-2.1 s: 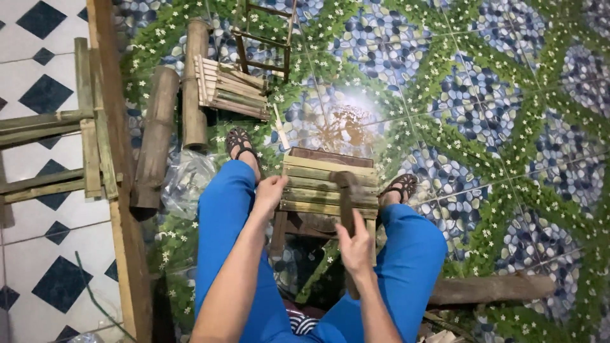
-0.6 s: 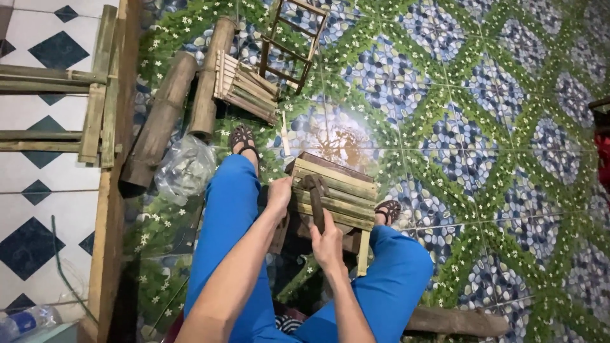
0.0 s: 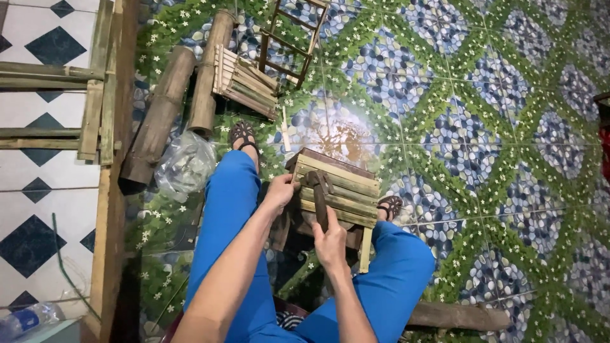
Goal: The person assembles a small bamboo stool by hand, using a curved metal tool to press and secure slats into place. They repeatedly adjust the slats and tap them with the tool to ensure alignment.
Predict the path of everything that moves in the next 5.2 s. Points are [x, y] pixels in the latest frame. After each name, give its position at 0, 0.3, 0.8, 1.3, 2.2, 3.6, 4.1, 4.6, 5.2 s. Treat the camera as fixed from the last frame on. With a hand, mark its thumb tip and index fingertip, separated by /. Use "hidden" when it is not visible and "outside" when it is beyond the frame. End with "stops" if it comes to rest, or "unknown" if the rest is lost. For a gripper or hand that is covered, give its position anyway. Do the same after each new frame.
claw hammer with wooden handle: [320, 203] [317, 203] [326, 203] [324, 202] [333, 201] [320, 187] [320, 184] [319, 186] [340, 202]
left hand: [302, 184]/[302, 178] [302, 191]/[304, 182] [303, 191]/[302, 179] [302, 191]/[301, 180] [297, 191]/[302, 179] [302, 158]/[303, 163] stops
right hand: [313, 222]/[322, 204] [313, 221]/[321, 205] [319, 220]/[327, 203] [315, 218]/[324, 201] [324, 219]/[330, 208] [316, 202]/[320, 193] [315, 199]/[320, 191] [315, 200]/[320, 194] [330, 215]/[336, 206]

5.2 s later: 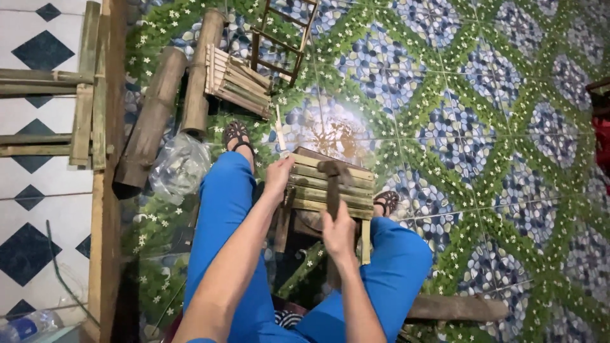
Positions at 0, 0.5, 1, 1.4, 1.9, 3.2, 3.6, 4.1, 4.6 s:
claw hammer with wooden handle: [333, 198] [348, 219] [316, 221] [313, 220] [313, 221] [374, 239] [374, 233] [381, 219] [376, 198]
left hand: [293, 156]/[292, 161] [292, 182]/[288, 182] [288, 180]/[286, 180] [287, 184]/[284, 180] [286, 182]/[284, 180] [294, 196]/[287, 195] [295, 198]/[285, 190] [300, 159]/[294, 159] [293, 160]/[290, 163]
right hand: [322, 212]/[328, 202] [341, 231]/[345, 223] [311, 237]/[318, 224] [309, 236]/[319, 223] [309, 240]/[317, 227] [365, 252]/[371, 247] [364, 246]/[373, 240] [369, 232]/[376, 226] [364, 210]/[375, 203]

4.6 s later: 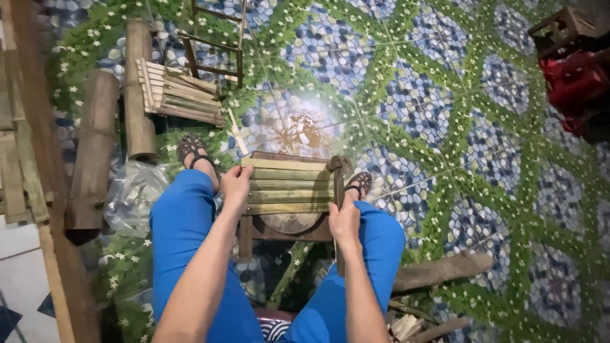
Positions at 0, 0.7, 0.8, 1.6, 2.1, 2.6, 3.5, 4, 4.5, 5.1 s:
claw hammer with wooden handle: [339, 191] [337, 197] [336, 197] [331, 199] [330, 198] [330, 199] [329, 200] [330, 200] [322, 212] [320, 210]
left hand: [250, 167]/[249, 170] [250, 165]/[250, 169] [249, 167]/[251, 171] [251, 166]/[251, 171] [245, 165]/[243, 168] [245, 169]/[243, 168] [250, 167]/[248, 165] [249, 191]/[244, 190] [256, 188]/[254, 196] [262, 205]/[247, 213]
right hand: [330, 206]/[340, 196] [328, 210]/[331, 205] [329, 210]/[331, 205] [325, 212]/[327, 206] [323, 212]/[325, 206] [323, 212]/[326, 207] [322, 213]/[323, 211] [323, 213]/[325, 212] [315, 227]/[322, 219] [315, 224]/[321, 220]

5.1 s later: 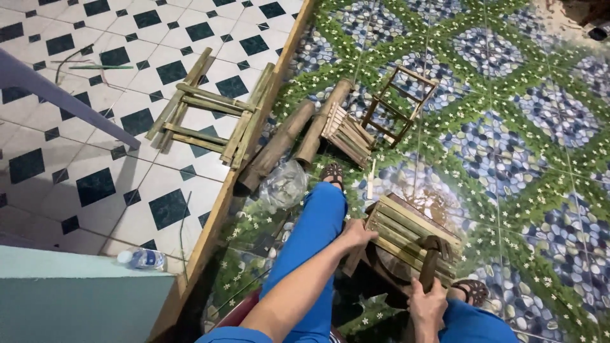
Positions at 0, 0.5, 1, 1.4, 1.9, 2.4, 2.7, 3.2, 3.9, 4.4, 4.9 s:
claw hammer with wooden handle: [428, 270] [420, 271] [413, 268] [401, 267] [398, 268] [398, 267] [398, 268] [398, 268] [387, 265] stops
left hand: [379, 234]/[364, 233] [375, 238]/[365, 238] [375, 239]/[370, 238] [375, 239]/[369, 237] [370, 227]/[364, 234] [371, 228]/[364, 234] [372, 227]/[362, 233] [372, 224]/[368, 230] [370, 225]/[360, 230] [368, 224]/[368, 232] [366, 219]/[366, 224]
right hand: [417, 279]/[423, 280] [408, 281]/[415, 275] [402, 278]/[406, 278] [391, 277]/[393, 279] [388, 277]/[391, 277] [388, 277]/[393, 275] [388, 278]/[389, 283] [387, 277]/[390, 279] [379, 276]/[385, 271] [375, 276]/[392, 270] [380, 275]/[393, 266]

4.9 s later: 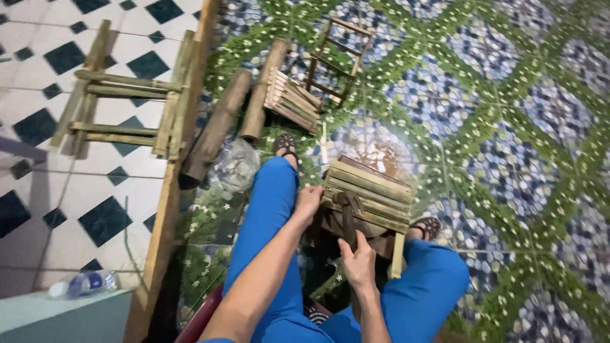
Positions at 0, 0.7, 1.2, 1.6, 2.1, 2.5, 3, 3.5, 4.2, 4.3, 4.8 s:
claw hammer with wooden handle: [349, 228] [394, 230] [395, 227] [368, 199] [350, 192] [366, 205] [378, 224] [384, 234] [345, 227] [336, 224] [338, 220]
left hand: [321, 187]/[323, 191] [330, 171]/[322, 168] [332, 169]/[327, 168] [328, 163]/[327, 168] [325, 167]/[323, 173] [327, 165]/[327, 170] [330, 169]/[323, 182] [329, 181]/[320, 180] [314, 186]/[318, 194] [310, 186]/[317, 194] [316, 186]/[323, 191]
right hand: [341, 240]/[353, 228] [381, 241]/[386, 234] [383, 237]/[388, 231] [359, 211]/[365, 201] [344, 204]/[351, 194] [357, 221]/[365, 210] [367, 237]/[376, 227] [370, 247]/[379, 237] [334, 243]/[347, 232] [328, 244]/[339, 232] [330, 237]/[340, 225]

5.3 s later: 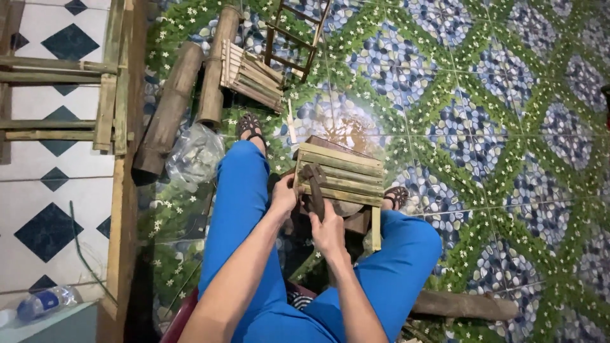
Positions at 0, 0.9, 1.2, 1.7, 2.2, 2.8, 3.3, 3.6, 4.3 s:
claw hammer with wooden handle: [316, 196] [317, 184] [323, 182] [319, 174] [318, 168] [328, 172] [320, 177] [380, 194] [384, 192]
left hand: [307, 189]/[299, 176] [307, 183]/[303, 168] [309, 172]/[306, 155] [309, 169]/[303, 154] [314, 162]/[305, 152] [312, 165]/[306, 153] [311, 162]/[307, 153] [305, 163]/[292, 143] [372, 172]/[370, 158]
right hand: [312, 213]/[317, 201] [309, 200]/[318, 189] [315, 195]/[323, 183] [313, 191]/[321, 178] [313, 181]/[317, 175] [319, 188]/[328, 178] [317, 192]/[321, 185] [367, 209]/[379, 193] [375, 204]/[382, 198]

